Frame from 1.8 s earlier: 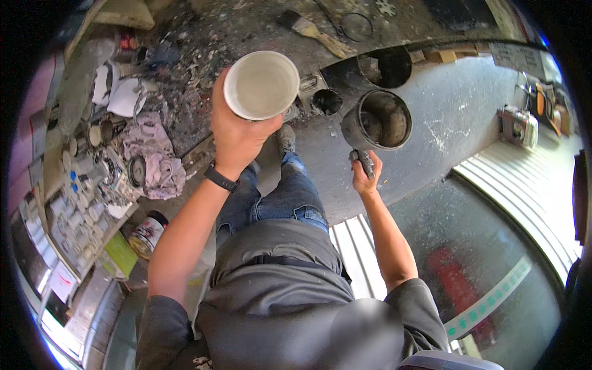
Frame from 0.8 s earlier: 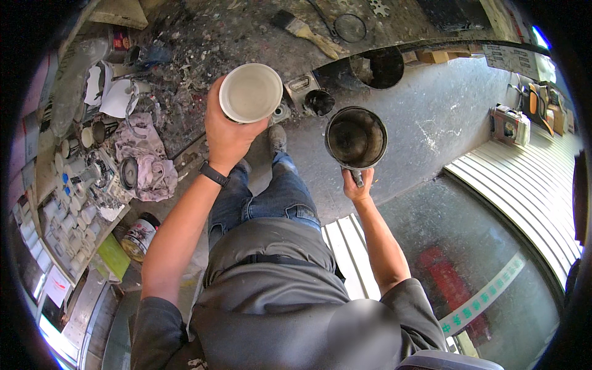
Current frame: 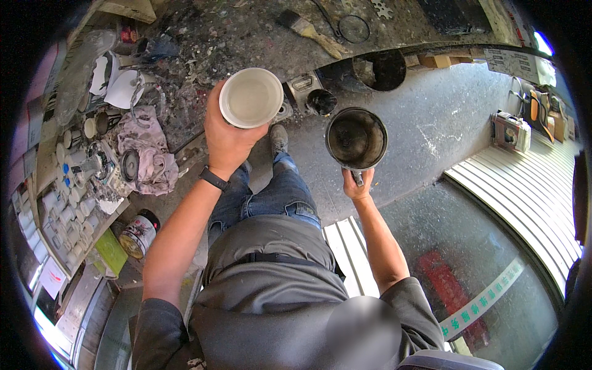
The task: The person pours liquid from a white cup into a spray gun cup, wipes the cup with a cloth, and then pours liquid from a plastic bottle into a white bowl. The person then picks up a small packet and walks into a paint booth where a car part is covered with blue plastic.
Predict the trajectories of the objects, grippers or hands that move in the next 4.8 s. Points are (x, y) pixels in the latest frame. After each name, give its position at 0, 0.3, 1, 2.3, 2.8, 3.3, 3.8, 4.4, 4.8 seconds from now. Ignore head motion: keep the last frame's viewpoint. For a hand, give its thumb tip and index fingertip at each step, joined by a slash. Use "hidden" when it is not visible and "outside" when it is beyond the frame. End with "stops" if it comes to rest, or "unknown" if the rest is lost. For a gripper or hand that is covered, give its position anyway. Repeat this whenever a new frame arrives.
white plastic cup: (251, 98) (250, 100) (250, 102) (252, 99) (252, 100) (254, 104) (257, 104) (279, 107) (304, 107)
spray gun with metal cup: (356, 142) (356, 142) (357, 139) (360, 137) (361, 138) (360, 140) (366, 139) (349, 126) (346, 126)
left hand: (268, 119)/(231, 82) (268, 120)/(231, 84) (266, 120)/(230, 86) (267, 121)/(228, 79) (268, 121)/(231, 84) (270, 125)/(229, 84) (273, 127)/(236, 85) (282, 136)/(258, 75) (299, 131)/(293, 69)
right hand: (344, 164)/(346, 159) (344, 164)/(346, 158) (345, 163)/(347, 159) (348, 162)/(351, 157) (349, 163)/(350, 158) (347, 162)/(349, 158) (350, 161)/(352, 157) (341, 147)/(343, 141) (336, 149)/(337, 139)

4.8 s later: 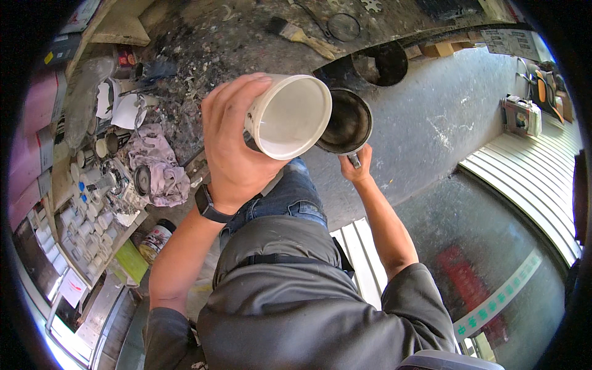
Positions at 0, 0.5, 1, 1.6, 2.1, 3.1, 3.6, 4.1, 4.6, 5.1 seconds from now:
white plastic cup: (289, 116) (293, 115) (266, 98) (248, 78) (257, 81) (256, 100) (266, 103) (294, 115) (305, 122) (303, 118)
spray gun with metal cup: (348, 126) (346, 128) (351, 133) (380, 133) (386, 133) (373, 139) (367, 136) (360, 136) (356, 140) (356, 140)
left hand: (290, 139)/(269, 81) (290, 138)/(277, 80) (283, 128)/(242, 76) (263, 90)/(228, 68) (270, 95)/(237, 68) (269, 118)/(237, 83) (278, 128)/(246, 79) (297, 134)/(277, 80) (301, 141)/(305, 96) (300, 140)/(285, 83)
right hand: (340, 150)/(340, 140) (339, 152)/(343, 145) (347, 158)/(348, 152) (363, 165)/(364, 164) (365, 166)/(368, 168) (358, 163)/(356, 153) (352, 159)/(353, 151) (348, 157)/(350, 150) (344, 161)/(345, 153) (347, 163)/(348, 156)

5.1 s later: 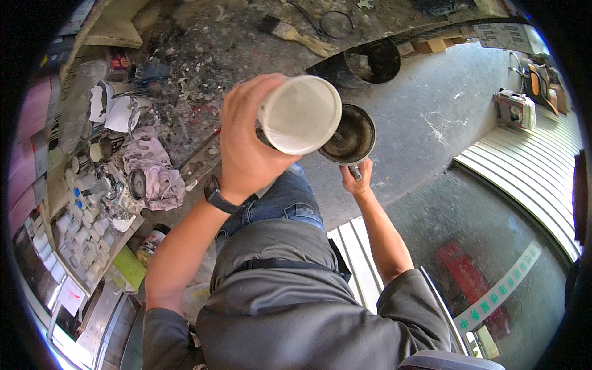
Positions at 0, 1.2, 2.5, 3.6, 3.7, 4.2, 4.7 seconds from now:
white plastic cup: (299, 115) (241, 70) stops
spray gun with metal cup: (352, 138) (367, 136) (182, 173) (478, 139) (451, 158) (477, 125) (431, 164)
round gray spray cup lid: (137, 184) (137, 184) (114, 212) (473, 110) (427, 153) (468, 95) (406, 162)
left hand: (296, 137)/(280, 80) (151, 181)/(121, 175) (143, 207)/(119, 167) (210, 232)/(202, 218) (209, 231)/(201, 217) (210, 232)/(206, 223) (203, 227)/(199, 216)
right hand: (343, 161)/(343, 154) (340, 175)/(344, 164) (261, 198)/(249, 159) (477, 180)/(482, 169) (478, 174)/(482, 165) (477, 159)/(480, 151) (462, 173)/(463, 155)

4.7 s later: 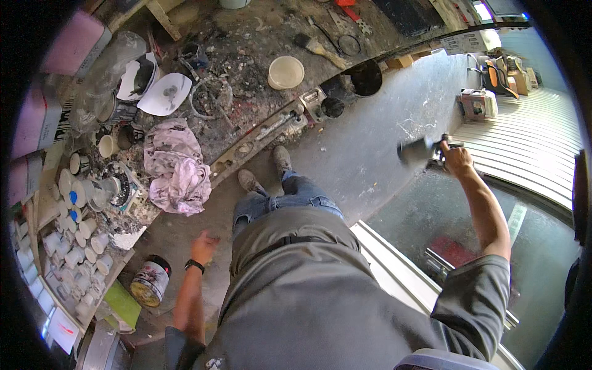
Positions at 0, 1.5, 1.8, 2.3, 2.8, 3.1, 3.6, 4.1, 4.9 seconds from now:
spray gun with metal cup: (422, 152) (399, 111) (341, 128) (283, 161) (300, 140) (338, 145) (384, 97) (380, 97) (355, 114)
round gray spray cup lid: (403, 154) (413, 83) (332, 104) (242, 154) (176, 173) (179, 162) (211, 129) (210, 131) (207, 133)
left hand: (218, 242)/(211, 231) (237, 211)/(235, 193) (270, 182)/(267, 132) (265, 167)/(214, 105) (189, 169)/(158, 158) (193, 161)/(162, 151) (190, 121)/(200, 115) (200, 125)/(184, 128) (185, 180)/(150, 162)
right hand: (448, 153)/(446, 139) (392, 150)/(396, 151) (354, 175)/(355, 160) (322, 192)/(316, 162) (313, 187)/(318, 163) (326, 186)/(331, 169) (373, 143)/(378, 137) (372, 139)/(378, 128) (384, 132)/(386, 129)

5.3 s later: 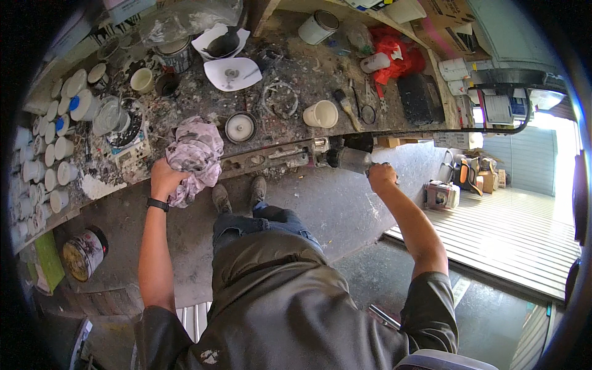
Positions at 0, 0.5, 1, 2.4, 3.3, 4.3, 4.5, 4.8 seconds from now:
spray gun with metal cup: (354, 161) (304, 184) (248, 203) (246, 171) (361, 157) (315, 256) (301, 262) (296, 257)
stained pink cloth: (195, 157) (191, 207) (184, 229) (219, 251) (217, 200) (225, 195) (223, 188) (231, 179)
left hand: (187, 175)/(176, 157) (176, 217)/(176, 190) (192, 237)/(193, 208) (212, 209)/(220, 193) (207, 188)/(216, 168) (222, 198)/(232, 185) (229, 205)/(226, 182) (229, 209)/(226, 184)
right hand: (376, 177)/(377, 175) (364, 212)/(342, 183) (327, 212)/(281, 180) (315, 169)/(272, 139) (308, 227)/(301, 217) (282, 235)/(270, 214) (275, 241)/(260, 212) (284, 240)/(270, 207)

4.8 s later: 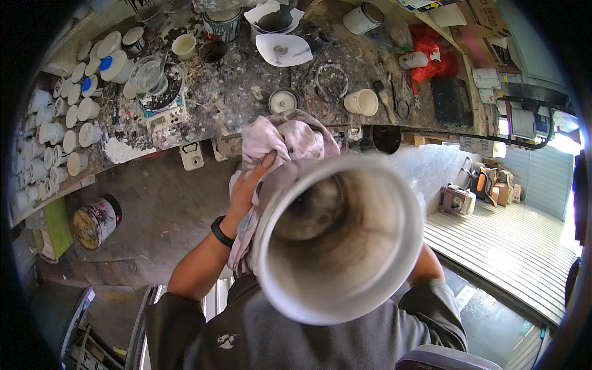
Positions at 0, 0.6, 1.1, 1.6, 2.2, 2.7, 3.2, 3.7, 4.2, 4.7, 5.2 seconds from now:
white plastic cup: (362, 103) (362, 103) (362, 103) (362, 103) (364, 103) (430, 142) (437, 146) (382, 102) (369, 99) stops
spray gun with metal cup: (337, 235) (396, 170) (400, 177) (411, 157) (377, 176) (371, 172) (370, 173) (383, 180) (404, 183) (398, 183) (409, 147)
stained pink cloth: (278, 150) (290, 180) (226, 136) (244, 108) stops
left hand: (269, 182)/(268, 155) (278, 168)/(295, 167) (224, 128)/(207, 115) (314, 145)/(316, 116) (353, 114)/(345, 83) (399, 152)/(421, 118) (402, 156)/(429, 130) (369, 116)/(362, 87) (357, 113)/(350, 83) (298, 180)/(294, 152) (258, 194)/(245, 177)
right hand: (327, 216)/(315, 183) (356, 199)/(350, 191) (361, 203)/(357, 187) (390, 185)/(393, 176) (376, 188)/(380, 181) (373, 187)/(379, 175) (371, 189)/(378, 175) (373, 194)/(376, 188) (386, 199)/(386, 196) (384, 202)/(386, 197) (400, 176)/(402, 167)

